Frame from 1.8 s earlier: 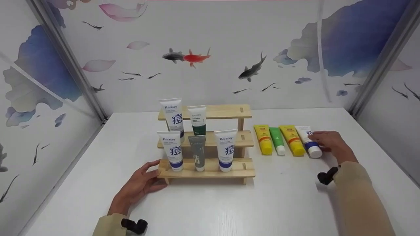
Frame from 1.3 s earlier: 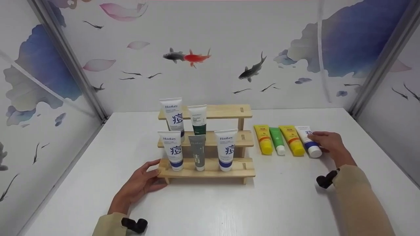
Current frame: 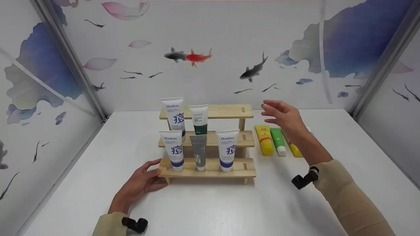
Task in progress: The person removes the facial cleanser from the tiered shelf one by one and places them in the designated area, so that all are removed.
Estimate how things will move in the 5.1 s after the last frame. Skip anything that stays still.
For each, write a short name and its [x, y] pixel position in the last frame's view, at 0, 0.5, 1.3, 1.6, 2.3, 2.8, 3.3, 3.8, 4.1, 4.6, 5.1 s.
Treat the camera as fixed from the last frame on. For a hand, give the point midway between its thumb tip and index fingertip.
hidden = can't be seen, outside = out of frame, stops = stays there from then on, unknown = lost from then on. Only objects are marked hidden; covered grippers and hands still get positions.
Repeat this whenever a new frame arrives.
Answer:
white and dark green tube: [199, 119] [199, 119] [199, 119] [199, 119] [200, 119] [207, 116] [233, 108] [261, 105] [278, 106] [303, 115] [323, 126]
right hand: [266, 105] [243, 104] [215, 109] [211, 111] [207, 117] [215, 111] [241, 99] [268, 94] [286, 96] [310, 103] [329, 114]

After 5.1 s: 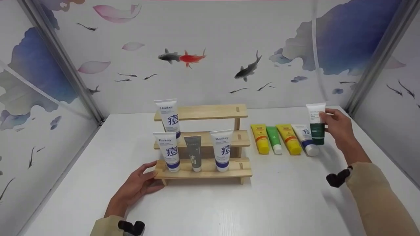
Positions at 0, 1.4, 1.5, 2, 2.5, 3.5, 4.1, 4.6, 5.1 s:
white and dark green tube: [317, 123] [317, 141] stops
right hand: [323, 111] [325, 132] [325, 133] [328, 134] [312, 120] [240, 103] [199, 108] [182, 110] [176, 114]

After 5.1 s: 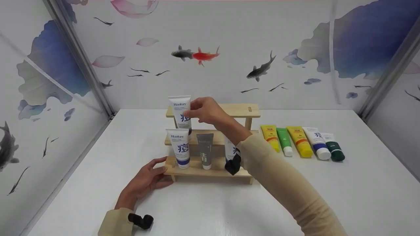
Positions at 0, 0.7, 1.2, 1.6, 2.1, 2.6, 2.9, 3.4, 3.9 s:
white and blue cleanser tube: [182, 115] [187, 113] [209, 102] [232, 98] [261, 108] [281, 126] [285, 140] [286, 155] [283, 168]
right hand: [189, 111] [192, 108] [215, 96] [239, 92] [267, 102] [288, 117] [289, 129] [288, 139] [286, 152]

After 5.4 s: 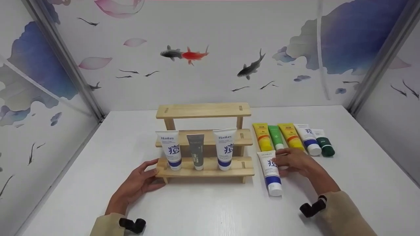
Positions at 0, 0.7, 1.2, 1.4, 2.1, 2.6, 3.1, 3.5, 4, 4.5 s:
white and blue cleanser tube: [224, 149] [224, 149] [224, 149] [224, 149] [225, 149] [224, 150] [226, 148] [243, 141] [270, 143] [287, 154]
right hand: [275, 157] [260, 143] [242, 140] [237, 142] [230, 142] [230, 144] [232, 141] [248, 134] [272, 134] [289, 138]

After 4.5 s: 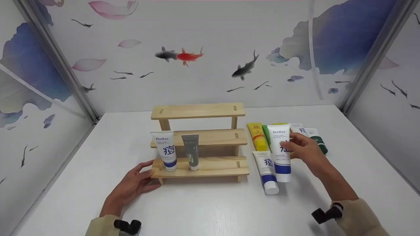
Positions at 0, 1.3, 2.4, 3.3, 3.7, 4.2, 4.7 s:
white and blue cleanser tube: [281, 153] [285, 174] [284, 173] [281, 176] stops
right hand: [283, 137] [287, 162] [287, 160] [263, 148] [240, 147] [213, 147] [202, 148]

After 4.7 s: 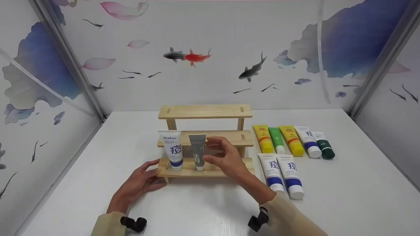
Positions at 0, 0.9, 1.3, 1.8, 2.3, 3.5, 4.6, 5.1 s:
small gray cleanser tube: [198, 152] [198, 152] [203, 152] [226, 152] [252, 153] [296, 152] [305, 173] [306, 175]
right hand: [208, 148] [204, 149] [208, 148] [231, 146] [260, 141] [302, 138] [307, 159] [308, 163]

